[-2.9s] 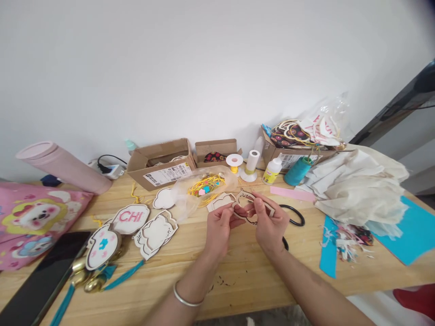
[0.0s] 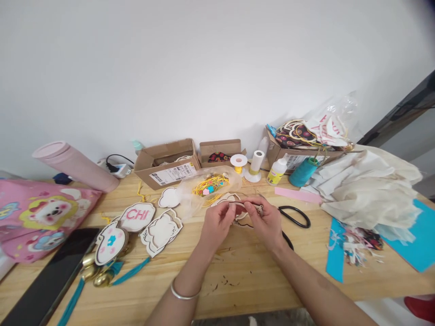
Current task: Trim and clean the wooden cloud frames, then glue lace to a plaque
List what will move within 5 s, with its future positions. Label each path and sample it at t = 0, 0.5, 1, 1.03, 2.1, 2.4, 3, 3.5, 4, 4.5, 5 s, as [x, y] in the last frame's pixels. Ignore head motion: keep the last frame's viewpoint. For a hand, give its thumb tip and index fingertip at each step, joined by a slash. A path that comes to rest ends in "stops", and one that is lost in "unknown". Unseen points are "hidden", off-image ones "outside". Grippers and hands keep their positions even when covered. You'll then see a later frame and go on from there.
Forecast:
cloud-shaped wooden outline frame: [246, 215] [245, 214] [247, 214] [247, 214] [246, 215] [247, 215] [246, 215] [249, 211] [252, 208] [261, 207] [240, 219]
left hand: [237, 205]/[242, 209] [231, 207]/[240, 213] [235, 204]/[244, 203] [235, 204]/[244, 203] [233, 204]/[243, 210] [232, 202]/[245, 201] [233, 202]/[243, 201] [234, 203]/[235, 196] [229, 204]/[234, 202] [244, 212]/[244, 207] [233, 201]/[237, 213]
right hand: [246, 203]/[241, 201] [242, 209]/[234, 206] [247, 204]/[243, 203] [247, 204]/[243, 203] [246, 208]/[241, 206] [248, 202]/[245, 202] [249, 203]/[246, 201] [251, 200]/[248, 198] [260, 192]/[258, 193] [268, 189]/[265, 190] [241, 205]/[234, 201]

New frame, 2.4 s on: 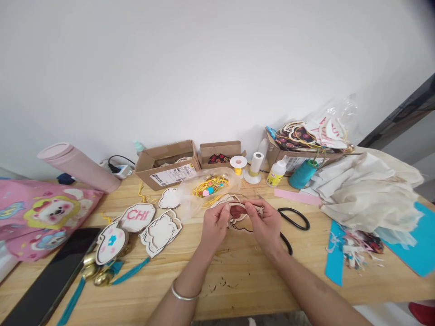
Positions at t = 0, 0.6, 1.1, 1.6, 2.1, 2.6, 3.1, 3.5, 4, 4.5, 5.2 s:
cloud-shaped wooden outline frame: [245, 216] [245, 216] [247, 213] [251, 210] [260, 209] [239, 220] stops
left hand: [231, 204]/[243, 203] [232, 204]/[241, 202] [232, 204]/[234, 198] [228, 205]/[233, 204] [242, 214]/[243, 208] [232, 203]/[236, 215] [232, 207]/[240, 210] [234, 207]/[239, 217] [231, 213]/[237, 219] [231, 207]/[237, 215] [232, 208]/[236, 221]
right hand: [247, 204]/[244, 203] [247, 205]/[245, 203] [249, 202]/[247, 200] [259, 194]/[256, 195] [266, 191]/[263, 192] [239, 206]/[232, 203] [240, 209]/[234, 205] stops

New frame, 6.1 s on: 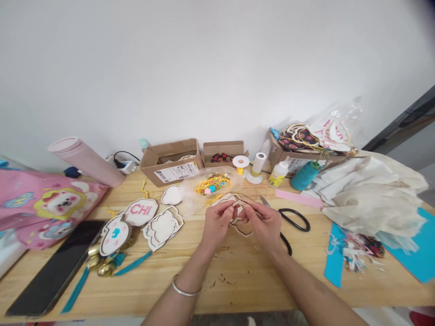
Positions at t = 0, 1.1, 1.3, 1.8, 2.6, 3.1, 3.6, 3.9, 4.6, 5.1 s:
cloud-shaped wooden outline frame: [241, 219] [242, 220] [243, 219] [245, 218] [247, 214] [251, 214] [250, 215] [260, 212] [251, 217] [247, 219]
left hand: [233, 205]/[240, 211] [236, 209]/[240, 215] [237, 210]/[242, 211] [238, 207]/[242, 211] [235, 210]/[241, 200] [236, 206]/[239, 207] [220, 200]/[225, 201] [232, 217]/[231, 225] [241, 209]/[247, 211] [237, 211]/[245, 213]
right hand: [245, 205]/[240, 202] [246, 204]/[243, 201] [248, 204]/[244, 201] [249, 208]/[243, 202] [253, 201]/[249, 200] [251, 204]/[246, 199] [255, 197]/[252, 198] [269, 192]/[264, 193] [252, 203]/[247, 209] [251, 208]/[248, 215]

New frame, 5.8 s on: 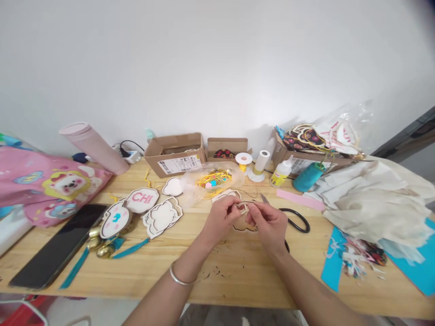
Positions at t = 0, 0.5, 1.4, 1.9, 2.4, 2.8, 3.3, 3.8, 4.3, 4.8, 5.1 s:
cloud-shaped wooden outline frame: [246, 216] [245, 216] [252, 225] [243, 227] [244, 221] [246, 221] [245, 220] [245, 220] [250, 218] [261, 222] [262, 221]
left hand: [234, 208]/[242, 209] [232, 204]/[243, 201] [242, 208]/[243, 205] [242, 205]/[241, 204] [237, 207]/[240, 206] [238, 208]/[242, 208] [237, 207]/[241, 208] [236, 206]/[239, 207] [239, 206]/[241, 204] [249, 223]/[254, 215] [247, 218]/[247, 217]
right hand: [249, 205]/[244, 208] [251, 203]/[246, 207] [253, 206]/[253, 214] [260, 210]/[249, 218] [255, 207]/[247, 209] [253, 206]/[249, 209] [257, 206]/[248, 208] [255, 208]/[247, 205] [257, 204]/[252, 208] [268, 198]/[266, 210] [266, 196]/[263, 205]

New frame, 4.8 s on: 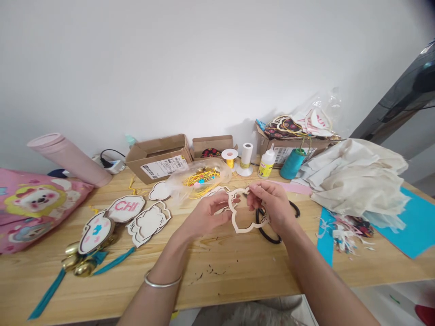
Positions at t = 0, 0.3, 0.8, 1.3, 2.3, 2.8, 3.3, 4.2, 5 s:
left hand: [235, 213]/[241, 206] [233, 208]/[234, 209] [235, 201]/[239, 205] [234, 198]/[235, 206] [235, 199]/[236, 210] [232, 200]/[234, 211] [234, 197]/[236, 211] [231, 199]/[231, 210] [229, 199]/[232, 209]
right hand: [250, 185]/[250, 197] [248, 183]/[247, 193] [244, 187]/[243, 195] [239, 199]/[235, 204] [240, 200]/[235, 205] [240, 203]/[235, 208] [240, 198]/[238, 205] [240, 203]/[234, 208] [237, 204]/[232, 210]

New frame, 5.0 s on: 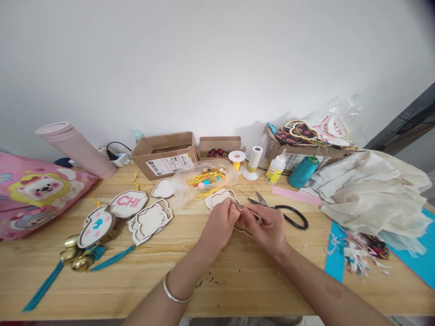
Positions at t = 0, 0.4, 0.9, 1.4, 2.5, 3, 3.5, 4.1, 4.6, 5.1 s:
cloud-shaped wooden outline frame: [246, 218] [246, 216] [249, 212] [249, 211] [258, 202] [245, 213] [244, 221] [245, 220] [246, 223] [241, 222]
left hand: [236, 204]/[237, 214] [232, 201]/[239, 205] [237, 201]/[237, 209] [232, 206]/[233, 215] [246, 234]/[230, 241] [238, 198]/[239, 209] [241, 201]/[240, 210] [240, 201]/[241, 209] [241, 205]/[241, 218] [241, 202]/[243, 207]
right hand: [245, 210]/[238, 216] [247, 204]/[242, 208] [246, 209]/[239, 210] [251, 200]/[247, 204] [268, 187]/[266, 192] [250, 199]/[245, 198] [243, 204]/[247, 212] [246, 201]/[248, 209] [245, 202]/[245, 205] [243, 204]/[238, 202]

